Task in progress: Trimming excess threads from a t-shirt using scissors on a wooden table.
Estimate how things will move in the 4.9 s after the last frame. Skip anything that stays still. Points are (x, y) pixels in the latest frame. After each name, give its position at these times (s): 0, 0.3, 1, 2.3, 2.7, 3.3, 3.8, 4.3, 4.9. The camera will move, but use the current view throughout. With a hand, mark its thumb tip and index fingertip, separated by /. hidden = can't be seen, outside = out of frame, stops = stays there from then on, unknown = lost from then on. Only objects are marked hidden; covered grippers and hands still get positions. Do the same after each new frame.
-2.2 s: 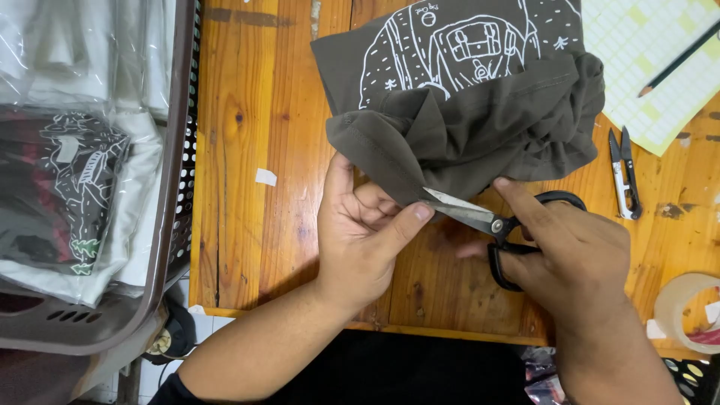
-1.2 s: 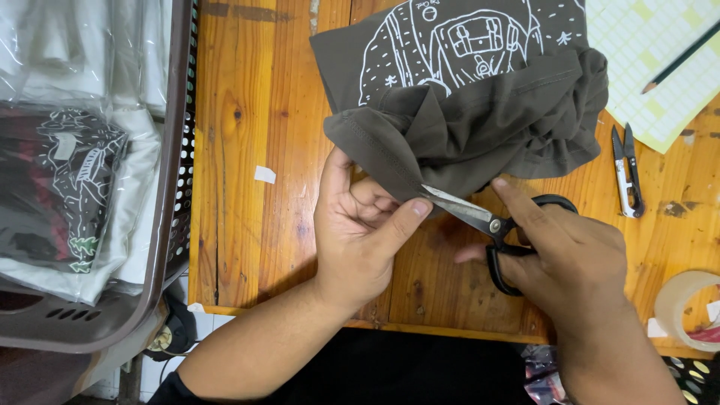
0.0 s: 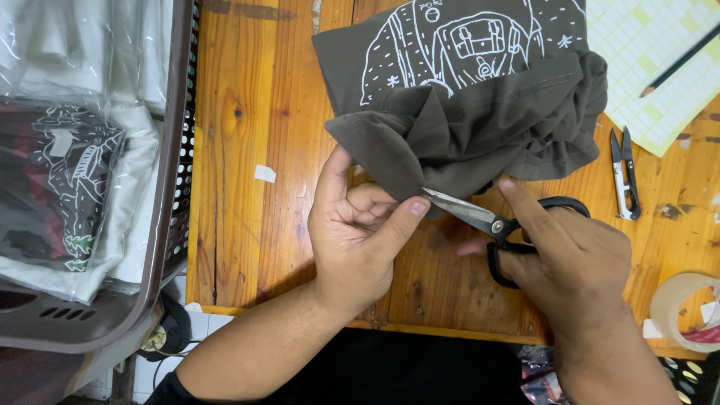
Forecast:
large black-handled scissors: (497, 226) (498, 226) (501, 226) (500, 224) (496, 224) (500, 224) (507, 225) (520, 216) (512, 215)
left hand: (417, 206)/(356, 132) (419, 205)/(352, 133) (411, 199)/(349, 128) (418, 205)/(356, 131) (416, 204)/(350, 133) (417, 206)/(351, 134) (417, 205)/(352, 133) (419, 189)/(394, 145) (424, 194)/(425, 173)
right hand: (451, 233)/(507, 180) (451, 238)/(508, 181) (455, 237)/(512, 181) (452, 236)/(504, 182) (452, 239)/(500, 185) (453, 238)/(506, 187) (460, 249)/(510, 183) (475, 239)/(525, 178) (470, 235)/(492, 184)

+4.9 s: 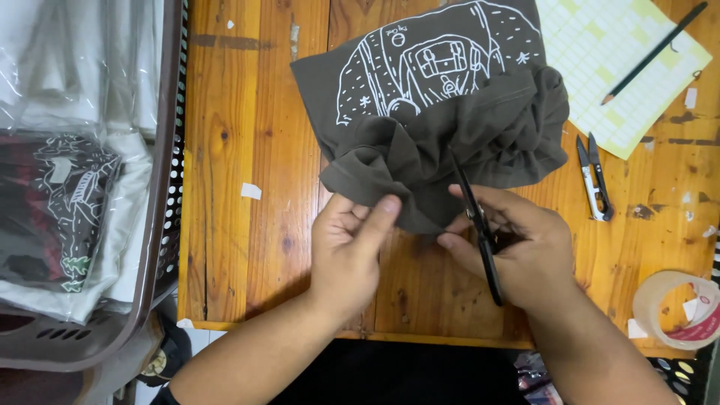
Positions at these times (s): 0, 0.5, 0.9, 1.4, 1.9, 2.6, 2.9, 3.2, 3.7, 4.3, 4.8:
large black-handled scissors: (478, 219) (483, 223) (492, 223) (476, 226) stops
left hand: (391, 203)/(393, 183) (400, 216)/(399, 187) (354, 197)/(368, 170) (392, 217)/(359, 161) (383, 216)/(353, 164) stops
right hand: (441, 240)/(457, 191) (450, 251)/(460, 193) (451, 280)/(479, 189) (442, 268)/(470, 190) (442, 244)/(477, 185) (442, 236)/(470, 190) (440, 234)/(472, 187) (434, 238)/(470, 187) (432, 245)/(467, 190) (433, 243)/(470, 189) (446, 226)/(474, 189)

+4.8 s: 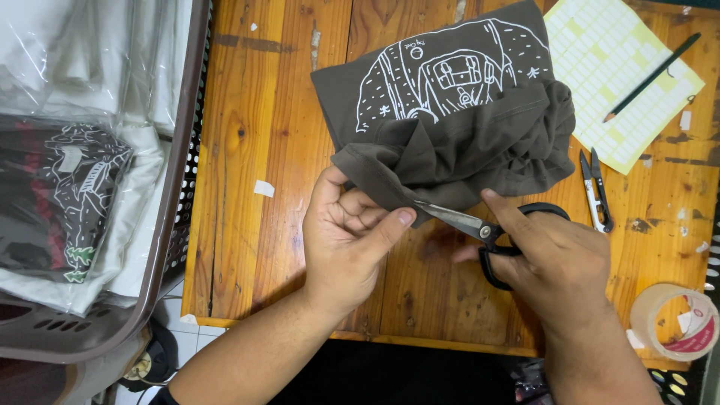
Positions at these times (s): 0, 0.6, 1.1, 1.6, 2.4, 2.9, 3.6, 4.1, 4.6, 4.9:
left hand: (405, 216)/(373, 164) (406, 216)/(376, 166) (408, 216)/(382, 169) (409, 215)/(381, 168) (388, 202)/(384, 169) (392, 208)/(387, 180) (406, 213)/(392, 187) stops
right hand: (457, 229)/(488, 193) (443, 249)/(490, 189) (445, 238)/(486, 191) (444, 244)/(487, 196) (446, 247)/(489, 190) (445, 251)/(487, 193) (446, 245)/(487, 194) (443, 245)/(486, 194) (444, 242)/(487, 195) (449, 241)/(489, 195)

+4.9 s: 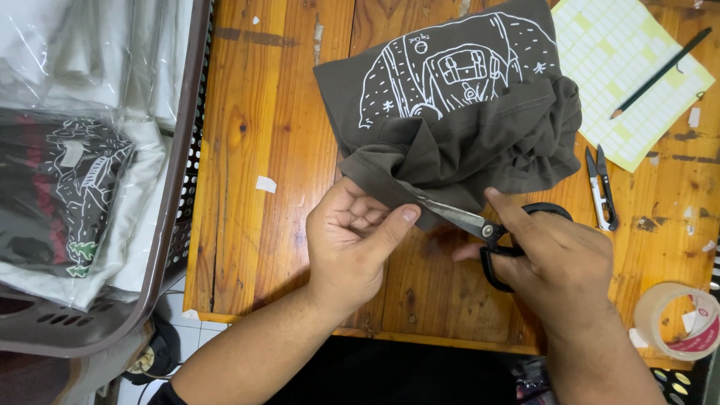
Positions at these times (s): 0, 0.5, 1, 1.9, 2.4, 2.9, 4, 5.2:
large black-handled scissors: (488, 231) (486, 231) (485, 231) (485, 231) (506, 226) (495, 233) (491, 231) (489, 232)
left hand: (410, 210)/(399, 188) (412, 212)/(400, 189) (417, 215)/(403, 189) (405, 208)/(397, 200) (396, 203)/(386, 206) (400, 205)/(394, 201) (414, 214)/(396, 215) (412, 212)/(400, 207)
right hand: (452, 239)/(494, 192) (447, 250)/(491, 193) (443, 258)/(489, 193) (444, 246)/(488, 191) (468, 270)/(495, 194) (461, 269)/(487, 200) (452, 256)/(489, 198) (448, 250)/(489, 196)

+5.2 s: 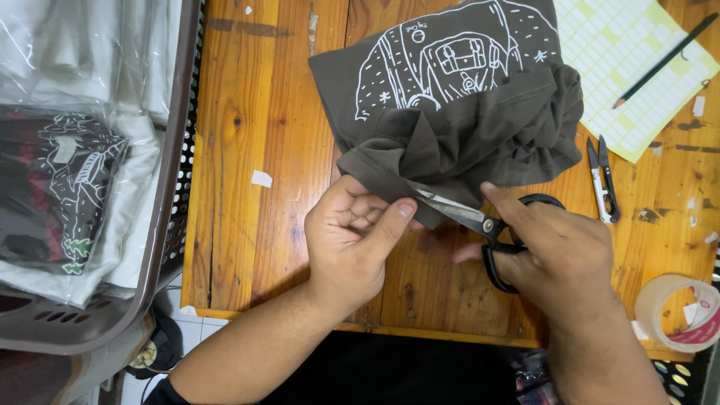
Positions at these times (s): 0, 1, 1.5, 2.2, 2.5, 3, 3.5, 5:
left hand: (408, 206)/(396, 200) (402, 200)/(395, 204) (404, 203)/(399, 205) (414, 202)/(418, 192) (418, 210)/(421, 202) (414, 209)/(416, 195) (417, 209)/(419, 207) (414, 209)/(417, 204)
right hand: (446, 244)/(488, 188) (450, 250)/(491, 184) (443, 257)/(484, 188) (460, 265)/(486, 191) (454, 245)/(495, 183) (449, 241)/(492, 180) stops

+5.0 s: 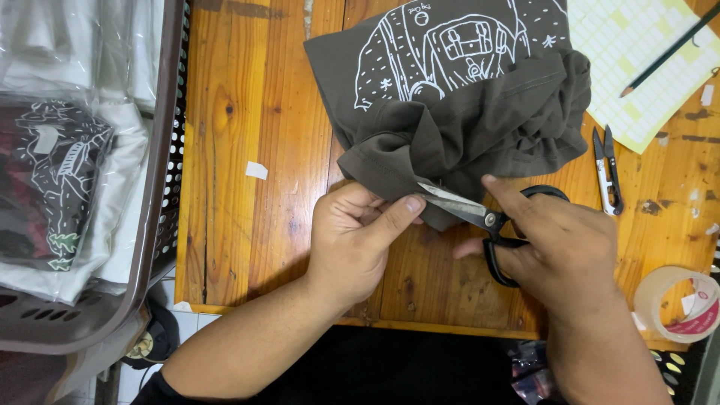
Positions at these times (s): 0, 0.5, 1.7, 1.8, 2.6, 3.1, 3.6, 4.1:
large black-handled scissors: (491, 219) (491, 219) (492, 216) (492, 215) (494, 215) (495, 213) (517, 200) (506, 209)
left hand: (418, 204)/(420, 199) (416, 204)/(418, 201) (405, 189)/(414, 215) (404, 190)/(413, 216) (408, 193)/(420, 214) (414, 199)/(421, 212) (412, 194)/(421, 208) (405, 193)/(417, 206)
right hand: (448, 240)/(486, 182) (447, 237)/(491, 181) (454, 244)/(490, 185) (458, 256)/(486, 184) (453, 249)/(491, 178) (455, 240)/(491, 178) (469, 246)/(511, 166) (465, 223)/(505, 168)

